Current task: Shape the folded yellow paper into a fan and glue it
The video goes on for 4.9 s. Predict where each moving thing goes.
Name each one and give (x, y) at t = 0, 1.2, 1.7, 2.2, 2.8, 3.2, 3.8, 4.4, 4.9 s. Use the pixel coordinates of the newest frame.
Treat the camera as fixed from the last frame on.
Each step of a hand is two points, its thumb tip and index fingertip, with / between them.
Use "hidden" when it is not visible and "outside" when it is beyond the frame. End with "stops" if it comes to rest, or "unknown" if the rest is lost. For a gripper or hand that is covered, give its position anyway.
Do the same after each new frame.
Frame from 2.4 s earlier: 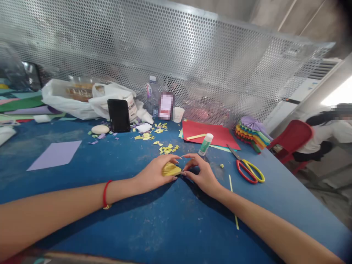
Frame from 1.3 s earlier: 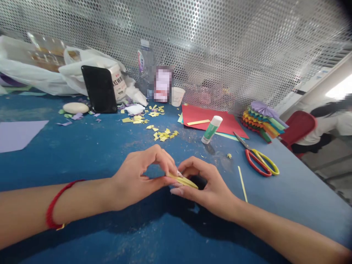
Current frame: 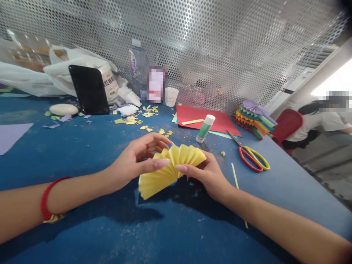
yellow pleated paper fan: (169, 166) (175, 145) (177, 146) (177, 154) (171, 178) (170, 164) (169, 162) (172, 157) (173, 159)
left hand: (169, 161)/(170, 147) (162, 138)/(164, 144) (164, 141)/(163, 144) (169, 146)/(167, 143) (171, 161)/(168, 166) (165, 152)/(161, 149) (158, 147)/(158, 153) (157, 145)/(156, 152) (172, 156)/(170, 159)
right hand: (176, 171)/(180, 161) (178, 163)/(180, 151) (173, 175)/(177, 155) (172, 181)/(175, 155) (182, 166)/(180, 164) (181, 164)/(182, 161) (182, 161)/(182, 160) (183, 157)/(184, 157) (183, 155)/(182, 155)

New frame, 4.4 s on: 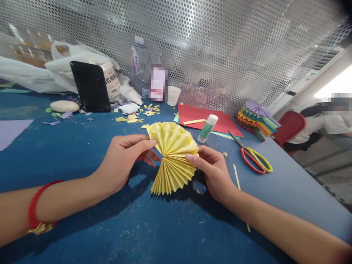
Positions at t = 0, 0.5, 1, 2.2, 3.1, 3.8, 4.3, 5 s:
yellow pleated paper fan: (174, 157) (175, 159) (172, 157) (168, 162) (170, 180) (167, 164) (168, 163) (171, 162)
left hand: (159, 144)/(158, 152) (173, 155)/(171, 158) (171, 153)/(169, 153) (172, 151)/(170, 153) (178, 171)/(183, 168) (175, 154)/(177, 155) (175, 162)/(175, 151) (168, 172)/(166, 146)
right hand: (186, 157)/(186, 157) (185, 155)/(184, 154) (178, 165)/(181, 157) (187, 155)/(183, 161) (187, 158)/(182, 168) (179, 177)/(176, 162) (182, 161)/(182, 168) (184, 162)/(180, 170)

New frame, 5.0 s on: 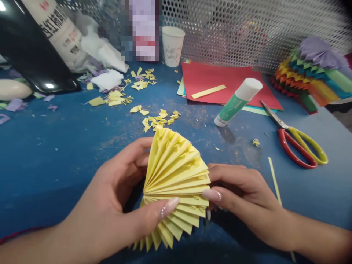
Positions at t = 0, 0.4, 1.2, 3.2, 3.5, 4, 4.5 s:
yellow pleated paper fan: (175, 187) (168, 189) (176, 240) (170, 223) (171, 216) (165, 218) (162, 216)
left hand: (171, 207)/(165, 149) (176, 209)/(179, 164) (169, 215)/(151, 241) (172, 219)/(163, 212) (171, 218)/(164, 208) (171, 228)/(166, 208) (168, 202)/(157, 137)
right hand: (199, 191)/(191, 204) (198, 198)/(195, 206) (185, 219)/(180, 224) (183, 206)/(202, 231) (183, 215)/(186, 220) (178, 240)/(180, 224) (180, 230)/(186, 228)

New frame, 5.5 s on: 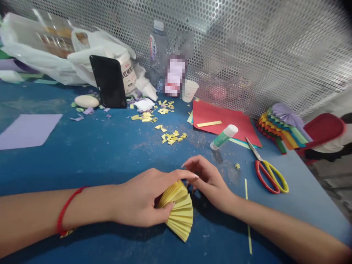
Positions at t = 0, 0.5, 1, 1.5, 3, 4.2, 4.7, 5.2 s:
yellow pleated paper fan: (178, 208) (175, 206) (150, 232) (151, 226) stops
green and white glue stick: (224, 137) (224, 137) (224, 137) (224, 137) (221, 109) (199, 150) (187, 151) (188, 153)
small yellow paper scrap: hidden hidden (173, 155) (173, 155) (182, 160) (177, 161) (174, 162) (173, 164)
left hand: (169, 204)/(196, 179) (172, 192)/(188, 176) (167, 226)/(185, 229) (166, 150)/(170, 149) (170, 171)/(184, 162) (168, 171)/(175, 165) (167, 169)/(172, 168) (167, 170)/(173, 170)
right hand: (186, 175)/(185, 169) (175, 146)/(175, 146) (174, 145)/(175, 141) (180, 146)/(179, 159) (212, 123)/(227, 102) (188, 158)/(188, 149) (176, 166)/(178, 146) (179, 169)/(176, 150)

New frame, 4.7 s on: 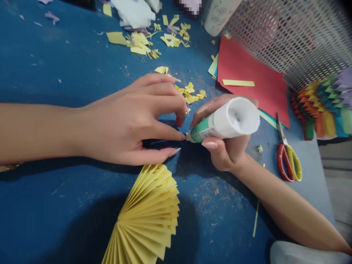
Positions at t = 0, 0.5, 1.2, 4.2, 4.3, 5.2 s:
green and white glue stick: (221, 123) (218, 127) (216, 136) (231, 196) hidden (256, 142)
small yellow paper scrap: (188, 137) (186, 140) (185, 142) (180, 140) (183, 136) (192, 144)
left hand: (174, 146)/(179, 143) (174, 148)/(181, 146) (173, 146)/(179, 148) (177, 133)/(174, 139) (178, 130)/(177, 135) (181, 140)/(185, 141)
right hand: (196, 149)/(201, 109) (199, 151)/(195, 116) (189, 157)/(197, 125) (178, 190)/(195, 156) (208, 175)/(216, 130) (211, 131)/(223, 102)

